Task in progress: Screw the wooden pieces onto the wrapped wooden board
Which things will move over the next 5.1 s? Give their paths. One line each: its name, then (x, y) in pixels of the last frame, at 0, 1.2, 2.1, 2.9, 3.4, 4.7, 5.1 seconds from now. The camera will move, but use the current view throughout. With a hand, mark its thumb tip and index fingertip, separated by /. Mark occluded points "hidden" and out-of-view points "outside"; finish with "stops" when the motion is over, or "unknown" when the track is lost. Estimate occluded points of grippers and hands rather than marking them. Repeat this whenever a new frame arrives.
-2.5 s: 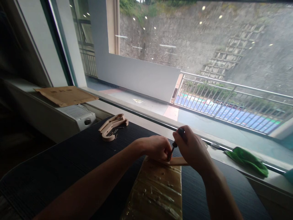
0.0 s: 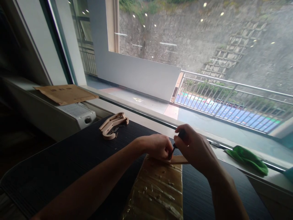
left hand: (166, 157)/(169, 162) (166, 157)/(169, 162) (166, 158)/(169, 162) (164, 157)/(170, 162) (165, 156)/(170, 161) (158, 158)/(165, 142) (158, 165)/(162, 153)

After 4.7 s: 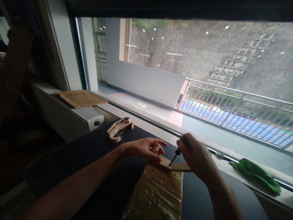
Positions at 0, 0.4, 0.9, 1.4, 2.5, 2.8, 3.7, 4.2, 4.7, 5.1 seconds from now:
left hand: (161, 163)/(168, 148) (160, 170)/(164, 159) (158, 170)/(162, 161) (157, 170)/(161, 162) (158, 170)/(161, 162) (158, 170)/(161, 162) (159, 165)/(165, 151) (159, 165)/(165, 166) (162, 170)/(168, 169) (165, 176)/(170, 170)

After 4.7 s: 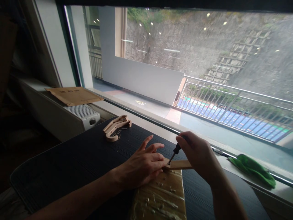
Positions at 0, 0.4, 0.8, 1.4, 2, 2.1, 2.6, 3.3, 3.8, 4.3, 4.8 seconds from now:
left hand: (162, 169)/(168, 168) (165, 175)/(170, 168) (164, 175)/(170, 168) (164, 175)/(170, 168) (162, 174)/(170, 167) (162, 174)/(170, 167) (162, 173)/(170, 167) (162, 173)/(171, 167) (163, 173)/(170, 166) (168, 182)/(172, 172) (168, 183)/(170, 174)

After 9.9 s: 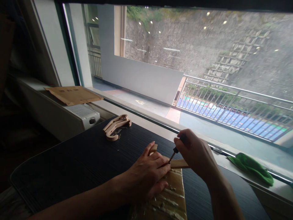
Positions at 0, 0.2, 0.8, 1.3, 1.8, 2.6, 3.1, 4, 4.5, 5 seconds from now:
black-handled screwdriver: (176, 149) (176, 149) (176, 149) (176, 149) (175, 149) (182, 175) (198, 164) (178, 150) stops
left hand: (170, 185)/(175, 169) (170, 185)/(175, 169) (170, 185)/(175, 169) (170, 184)/(175, 169) (169, 184)/(176, 169) (157, 160)/(164, 146) (161, 167)/(170, 158) (180, 198)/(175, 171) (183, 198)/(175, 171) (183, 197)/(175, 171)
right hand: (176, 139)/(178, 140) (177, 140)/(176, 141) (176, 139)/(177, 142) (176, 138)/(177, 141) (175, 139)/(176, 141) (188, 182)/(180, 171) (197, 167)/(199, 166) (177, 147)/(177, 150) (176, 144)/(175, 148) (177, 142)/(176, 147)

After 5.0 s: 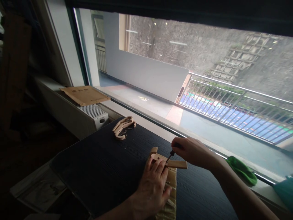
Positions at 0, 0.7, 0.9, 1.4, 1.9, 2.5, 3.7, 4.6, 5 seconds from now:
left hand: (175, 188)/(171, 169) (173, 187)/(171, 169) (174, 188)/(171, 169) (165, 173)/(168, 163) (163, 162)/(165, 163) (162, 161)/(165, 164) (162, 161)/(165, 164) (171, 185)/(170, 166) (171, 185)/(170, 166)

